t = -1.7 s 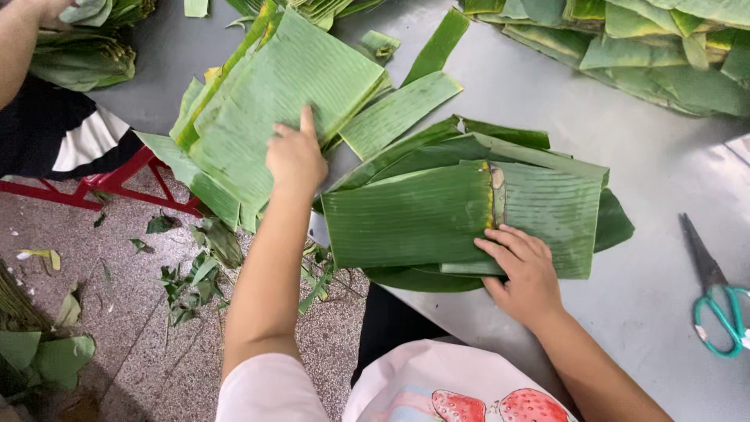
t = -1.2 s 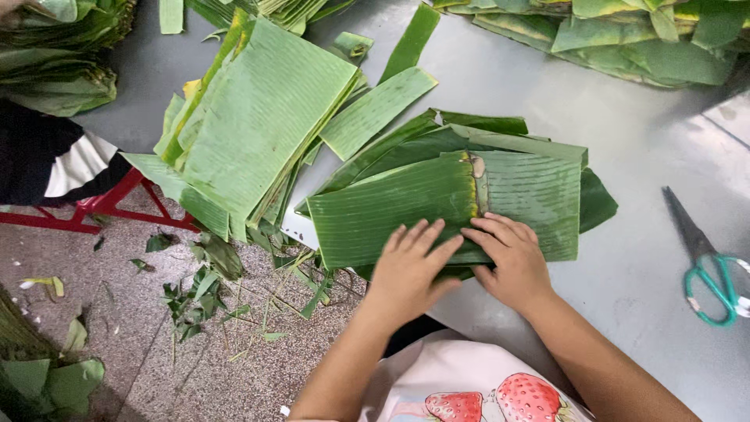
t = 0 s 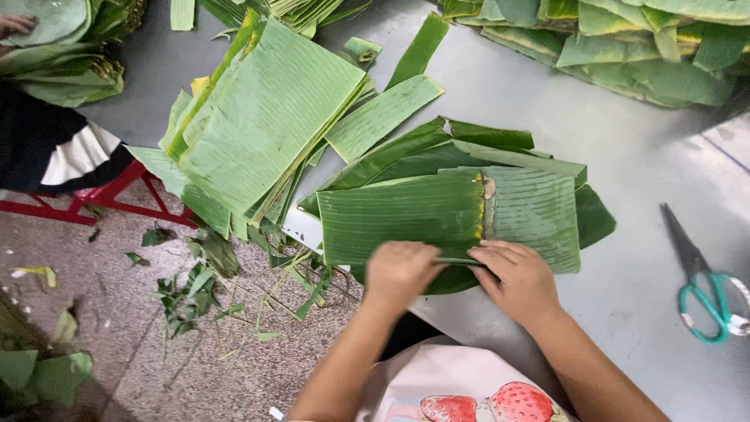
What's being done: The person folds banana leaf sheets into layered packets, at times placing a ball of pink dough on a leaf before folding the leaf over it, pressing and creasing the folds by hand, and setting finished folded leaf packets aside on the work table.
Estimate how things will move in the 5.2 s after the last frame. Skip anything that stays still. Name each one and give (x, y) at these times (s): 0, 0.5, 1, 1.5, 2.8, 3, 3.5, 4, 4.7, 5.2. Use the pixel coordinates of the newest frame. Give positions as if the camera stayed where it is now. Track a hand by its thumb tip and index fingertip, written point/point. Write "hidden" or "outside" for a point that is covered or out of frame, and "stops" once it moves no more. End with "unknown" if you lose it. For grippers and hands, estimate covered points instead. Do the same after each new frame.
light green banana leaf sheet: (272, 115) (274, 107) (501, 182) (497, 203) (461, 200) (440, 183) (313, 217) (139, 138) (269, 112) (269, 112)
pale banana leaf sheet with brown edge: (531, 217) (544, 225) stops
left hand: (441, 267)/(435, 252) (290, 161)/(275, 153) (463, 280)/(463, 265) (414, 237)/(418, 215) (395, 223)/(405, 203) (402, 230)/(406, 208) (283, 228)/(293, 206) (181, 169)/(155, 155) (318, 21)/(310, 7) outside
right hand: (471, 269)/(472, 251) (470, 278)/(468, 267) (486, 242)/(471, 231) (521, 247)/(499, 218) (467, 263)/(455, 281) (446, 274)/(440, 291) (473, 288)/(465, 291) (426, 296)/(412, 274) (466, 280)/(460, 269) (463, 297)/(458, 283)

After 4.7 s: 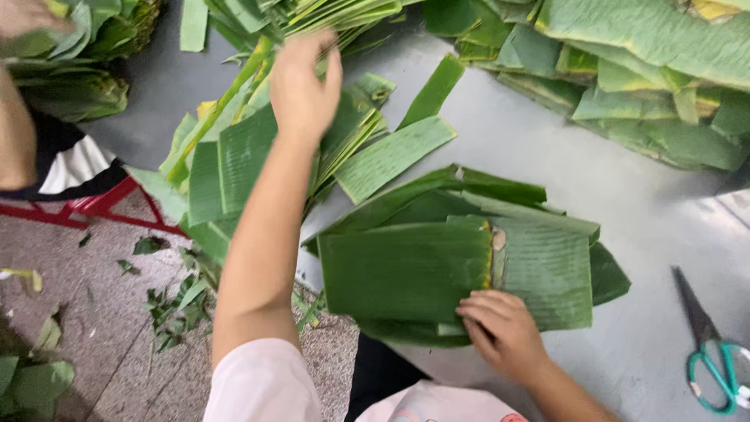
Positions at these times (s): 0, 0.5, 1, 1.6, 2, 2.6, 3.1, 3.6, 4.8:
pale banana leaf sheet with brown edge: (545, 275) (545, 275) (545, 275) (545, 275) (545, 275) (545, 275) (545, 275) (576, 300) hidden
large glossy banana leaf wrapper: hidden hidden hidden (470, 227) (516, 195) (561, 168) (478, 253) (468, 267) (459, 258)
pink dough ball: hidden hidden hidden (444, 212) (458, 210) (475, 212) (430, 278) (439, 302) hidden
left hand: (331, 54)/(325, 40) (328, 19)/(304, 8) (316, 23)/(305, 30) (363, 310)/(326, 285) (328, 258)/(340, 252) (416, 334)/(418, 295) (396, 316)/(400, 301) (395, 306)/(402, 299) (383, 272)/(386, 254)
right hand: (468, 321)/(462, 310) (465, 339)/(460, 325) (465, 327)/(459, 315) (503, 264)/(499, 250) (528, 252)/(514, 247) (544, 219)/(519, 208) (522, 298)/(527, 277) (496, 338)/(503, 306) (487, 277)/(492, 258)

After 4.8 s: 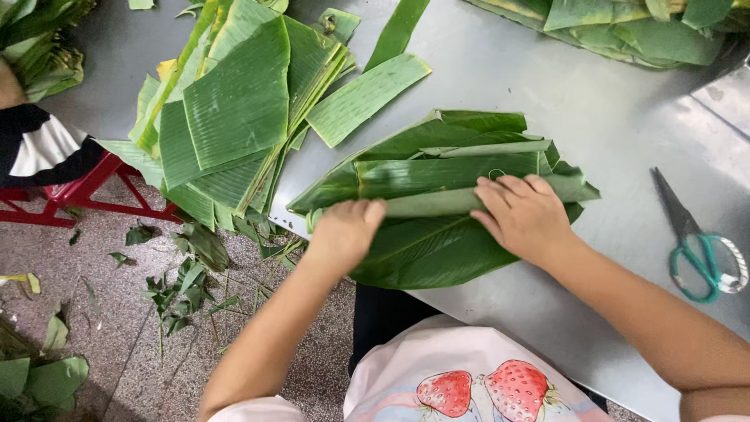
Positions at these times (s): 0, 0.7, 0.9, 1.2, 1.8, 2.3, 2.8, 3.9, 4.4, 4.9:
large glossy banana leaf wrapper: (445, 197) (432, 156) (430, 153) (429, 141) (441, 114) (471, 159) (496, 229) hidden hidden hidden
left hand: (372, 222)/(374, 204) (352, 168)/(353, 160) (362, 176)/(354, 164) (358, 143)/(351, 134) (357, 128)/(355, 114) (383, 170)/(383, 134) (455, 237)/(436, 195) (415, 254)/(420, 235) (409, 271)/(418, 261) (418, 248)/(415, 233)
right hand: (474, 211)/(478, 191) (455, 170)/(462, 130) (459, 165)/(473, 120) (458, 154)/(469, 114) (474, 133)/(477, 90) (556, 144)/(578, 106) (532, 251)/(546, 173) unknown

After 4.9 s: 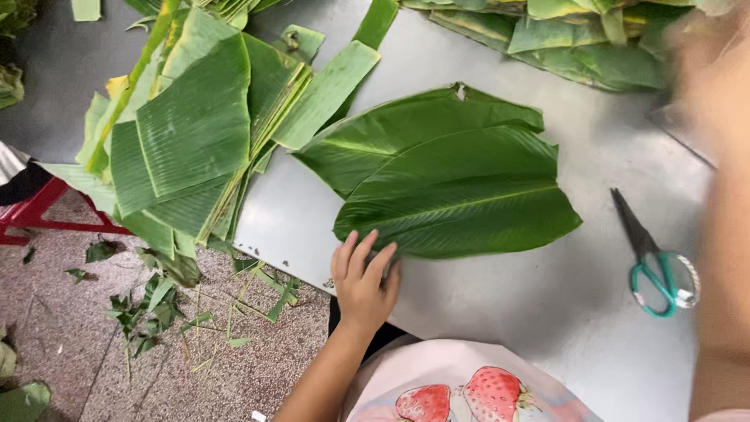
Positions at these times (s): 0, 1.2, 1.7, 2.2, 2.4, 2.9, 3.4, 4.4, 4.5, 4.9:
light green banana leaf sheet: (197, 120) (197, 120) (196, 113) (187, 103) (251, 125) (391, 217) (338, 195) stops
glossy oval leaf: (455, 196) (418, 214) (493, 187) stops
tapered banana leaf sheet with yellow streak: (272, 80) (272, 80) (272, 80) (272, 80) (272, 80) (272, 80) (212, 116) (307, 153) (415, 189) (527, 174)
left hand: (392, 265)/(389, 251) (262, 180)/(224, 148) (220, 166)/(199, 145) (206, 159)/(198, 141) (286, 196)/(288, 171) (333, 219)/(321, 191) (242, 141)/(230, 135) (365, 216)/(357, 207) (437, 259)/(438, 235) (387, 282)/(390, 244)
right hand: (559, 143)/(592, 55) (446, 272)/(434, 232) (446, 269)/(436, 230) (444, 271)/(433, 231) (448, 270)/(436, 231) (462, 265)/(438, 230) (441, 276)/(437, 228) (448, 257)/(454, 210) (443, 258)/(456, 204) (593, 178)/(603, 148)

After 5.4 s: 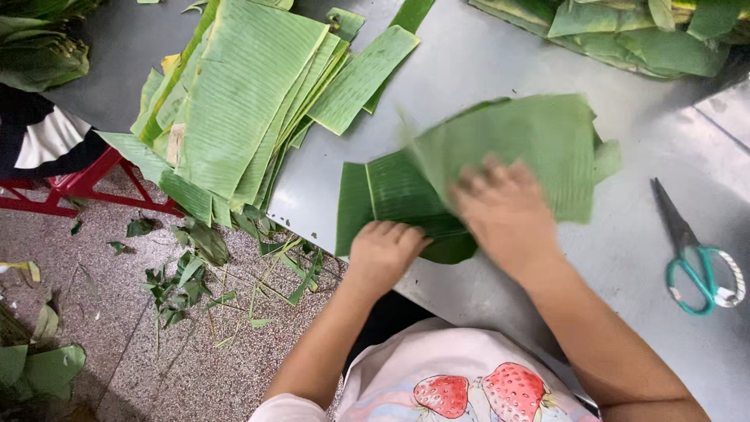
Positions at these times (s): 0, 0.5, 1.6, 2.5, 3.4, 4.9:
tapered banana leaf sheet with yellow streak: (510, 158) (483, 188) (471, 161) (502, 180) (585, 186) (585, 186)
left hand: (425, 244)/(416, 237) (412, 237)/(400, 229) (399, 211)/(401, 195) (429, 235)/(445, 212) (326, 99)/(322, 90) (265, 225)/(278, 223)
right hand: (466, 211)/(458, 185) (448, 250)/(449, 215) (596, 176)/(606, 160) (513, 239)/(508, 222) (457, 258)/(460, 220) (494, 211)/(483, 195)

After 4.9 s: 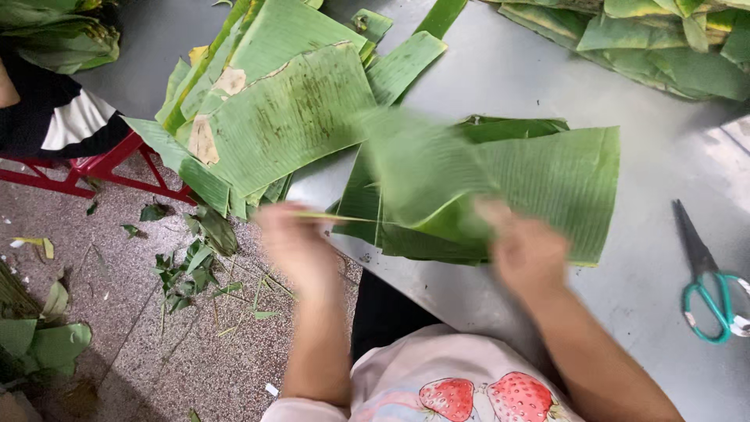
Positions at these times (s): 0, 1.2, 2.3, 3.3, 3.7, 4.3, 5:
tapered banana leaf sheet with yellow streak: (539, 188) (539, 188) (539, 188) (539, 188) (539, 188) (539, 188) (583, 180)
broad pale banana leaf sheet: (281, 41) (285, 81) (279, 105) (264, 101) stops
dark banana leaf piece with brown edge: (428, 176) (583, 161) (497, 197) (498, 197) (493, 194) (489, 200) (459, 185)
small banana leaf strip: hidden hidden (386, 266) hidden hidden (406, 195) (388, 209)
left hand: (279, 219)/(291, 218) (245, 116)/(218, 104) (262, 162)/(231, 136) (378, 255)/(374, 215) (292, 201)/(303, 176) (427, 254)/(444, 228) (431, 226)/(424, 220)
right hand: (508, 221)/(498, 204) (522, 206)/(521, 185) (471, 253)/(466, 225) (468, 253)/(479, 222) (477, 239)/(477, 223) (462, 263)/(462, 238) (519, 262)/(528, 213)

